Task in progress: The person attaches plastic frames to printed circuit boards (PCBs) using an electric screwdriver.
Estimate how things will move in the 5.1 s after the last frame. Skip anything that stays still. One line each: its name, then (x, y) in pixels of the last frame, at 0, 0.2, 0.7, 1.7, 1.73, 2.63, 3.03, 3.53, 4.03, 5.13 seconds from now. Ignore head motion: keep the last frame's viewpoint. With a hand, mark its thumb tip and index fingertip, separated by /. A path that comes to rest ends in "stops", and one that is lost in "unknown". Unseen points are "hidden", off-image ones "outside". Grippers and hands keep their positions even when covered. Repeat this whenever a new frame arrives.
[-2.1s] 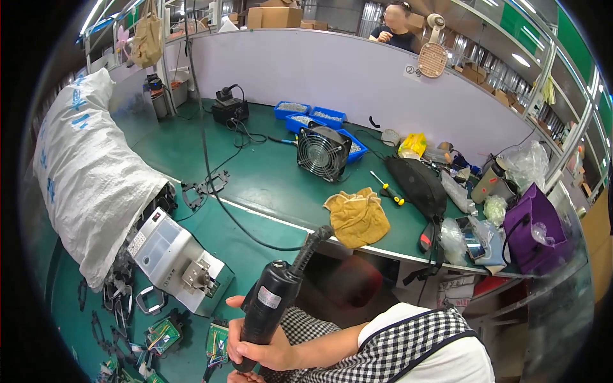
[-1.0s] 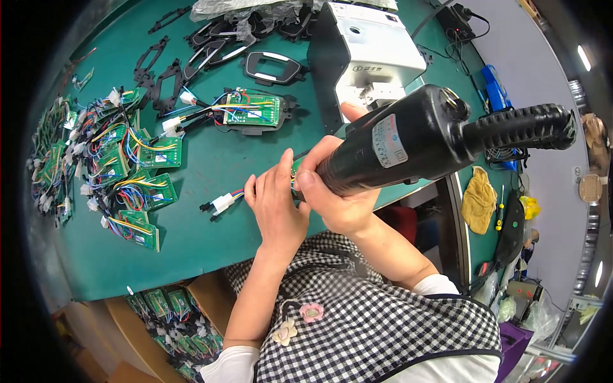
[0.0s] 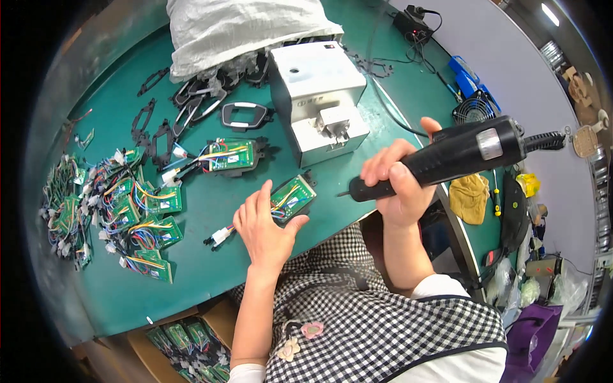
black electric screwdriver: (445, 159) (407, 182) (411, 217) (410, 191) (410, 183) (229, 181) (256, 165) (333, 178) (322, 172) (316, 142)
green wired circuit board with black frame: (291, 198) (288, 198) (249, 178) (246, 183) (247, 182) (251, 191) (253, 195) (192, 169) hidden (192, 363)
stack of framed circuit boards: (232, 155) (232, 155) (232, 155) (245, 161) (246, 162) (248, 176) (249, 182) (181, 133) hidden (179, 366)
left hand: (299, 216)/(268, 186) (290, 215)/(266, 191) (250, 201)/(238, 154) (246, 199)/(231, 149) (247, 199)/(231, 150) (252, 191)/(244, 169) (257, 210)/(240, 165) (227, 182)/(168, 133) unknown
right hand: (379, 169)/(410, 118) (359, 190)/(389, 152) (358, 213)/(386, 177) (363, 197)/(384, 165) (361, 193)/(381, 161) (256, 216)/(247, 158) (267, 202)/(261, 150) (316, 212)/(327, 165) (290, 194)/(296, 156) (297, 159)/(303, 128)

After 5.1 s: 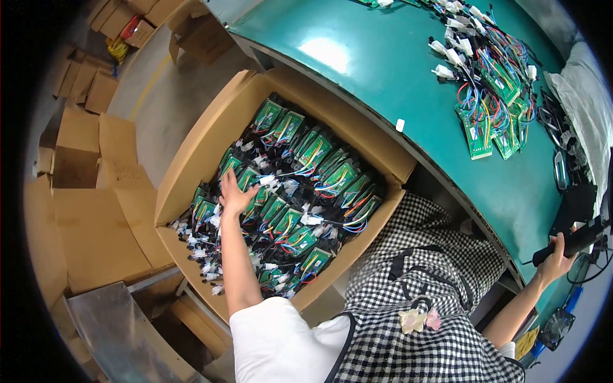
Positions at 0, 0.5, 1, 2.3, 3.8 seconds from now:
black electric screwdriver: (573, 242) (572, 267) (552, 289) (537, 295) hidden
black plastic frame: (561, 170) (561, 170) (561, 170) (525, 213) (545, 228)
green circuit board with colored wires: (477, 134) (477, 134) (477, 134) (477, 134) (544, 208)
left hand: (257, 190)/(229, 167) (199, 142)/(189, 138) (548, 186)/(559, 169) (519, 204)/(521, 180) (535, 216)/(553, 192)
right hand: (562, 234)/(574, 229) (564, 245)/(578, 251) (550, 265)/(570, 262) (541, 261)/(551, 263) unknown

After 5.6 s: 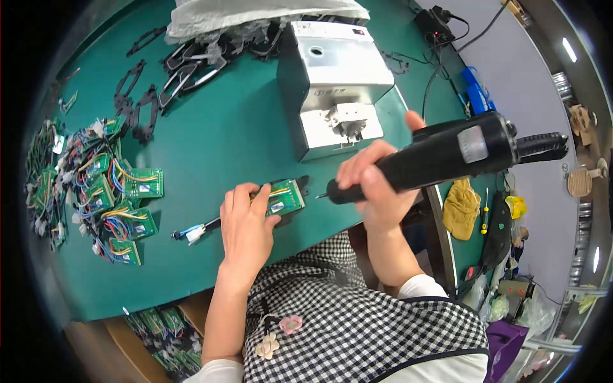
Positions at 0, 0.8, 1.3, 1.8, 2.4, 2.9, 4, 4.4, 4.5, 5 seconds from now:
black electric screwdriver: (431, 160) (325, 179) (463, 106) (399, 134) (378, 146) (372, 150) (375, 150) (377, 153) (380, 155) (428, 172)
black plastic frame: (285, 195) (270, 198) (277, 204) (274, 202) (277, 205) (276, 204) (276, 204) (276, 203) (278, 204) (288, 203)
green circuit board with colored wires: (282, 197) (267, 200) (274, 202) (270, 199) (272, 201) (271, 199) (270, 200) (270, 198) (272, 199) (286, 199)
left hand: (272, 221)/(266, 188) (268, 218)/(265, 189) (262, 226)/(247, 189) (253, 226)/(241, 199) (261, 219)/(242, 197) (260, 219)/(240, 201) (258, 219)/(240, 201) (259, 219)/(241, 200) (260, 219)/(242, 200) (269, 222)/(259, 204)
right hand: (361, 159)/(406, 105) (280, 206)/(284, 201) (401, 100)/(447, 67) (347, 151)/(384, 106) (338, 167)/(364, 126) (337, 171)/(360, 133) (334, 175)/(362, 132) (337, 173)/(368, 130) (339, 175)/(370, 132) (362, 173)/(400, 132)

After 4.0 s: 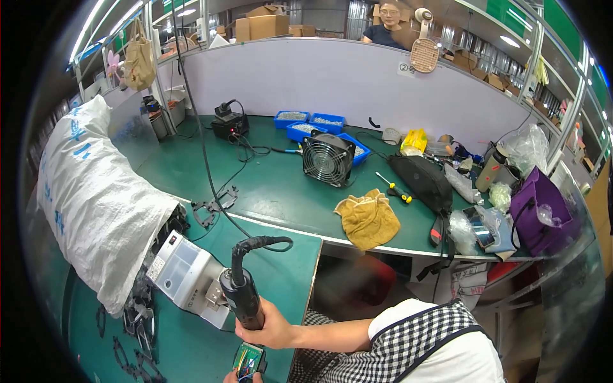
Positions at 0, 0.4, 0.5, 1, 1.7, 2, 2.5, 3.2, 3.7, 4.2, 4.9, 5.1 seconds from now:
black electric screwdriver: (242, 298) (245, 298) (247, 297) (261, 291) (203, 326) (210, 345) (210, 238) (234, 336) (236, 333) (236, 337) (236, 368) outside
black plastic frame: (251, 361) (250, 361) (251, 360) (254, 355) (256, 366) (252, 360) (246, 352) (245, 356) (245, 354) (243, 355) (252, 335) (250, 338)
green circuit board with colored wires: (248, 360) (247, 360) (248, 359) (251, 354) (251, 366) (248, 361) (244, 353) (242, 357) (242, 354) (240, 356) (249, 337) (248, 340)
left hand: (256, 374)/(236, 374) (256, 374)/(236, 373) (257, 373)/(236, 373) (263, 371)/(245, 368) (267, 368)/(251, 368) (266, 367)/(248, 366) (261, 366)/(222, 358) (256, 363)/(222, 352) (261, 362)/(223, 352) (257, 361)/(223, 352) (261, 359)/(239, 357) (245, 362)/(239, 359)
right hand: (237, 334)/(226, 297) (237, 332)/(227, 292) (239, 332)/(229, 292) (234, 330)/(231, 285) (209, 363)/(183, 331) (220, 375)/(204, 365) (204, 281)/(193, 236) (226, 368)/(202, 321) (228, 362)/(206, 316) (231, 367)/(205, 327) outside/(209, 362) outside/(212, 380)

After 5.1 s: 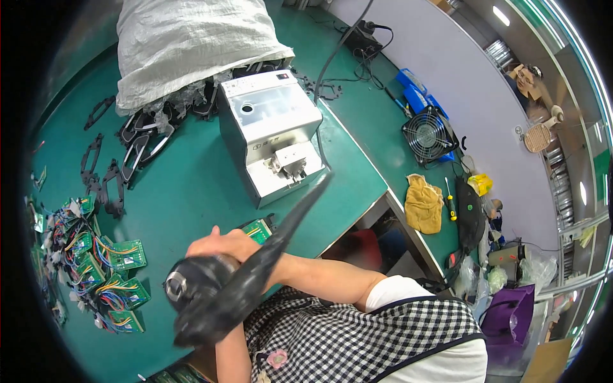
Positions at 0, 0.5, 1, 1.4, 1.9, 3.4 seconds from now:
black electric screwdriver: (201, 284) (360, 190) (348, 226) (343, 220) (347, 202) (323, 182)
black plastic frame: (259, 232) (197, 235) (180, 209) stops
green circuit board with colored wires: (256, 233) (195, 233) (178, 207) stops
black plastic frame: (113, 189) (113, 189) (107, 204) (222, 261) (233, 263) (241, 255)
green circuit board with colored wires: (125, 321) (125, 321) (125, 321) (125, 321) (126, 319) (236, 256)
left hand: (228, 253)/(223, 246) (202, 257)/(167, 226) (136, 178)/(127, 170) (198, 256)/(200, 237) (133, 332)/(115, 310) (234, 280)/(219, 252)
right hand: (219, 295)/(191, 256) (292, 208)/(320, 159) (296, 236)/(319, 196) (293, 230)/(325, 184) (305, 227)/(329, 165) (270, 208)/(298, 141)

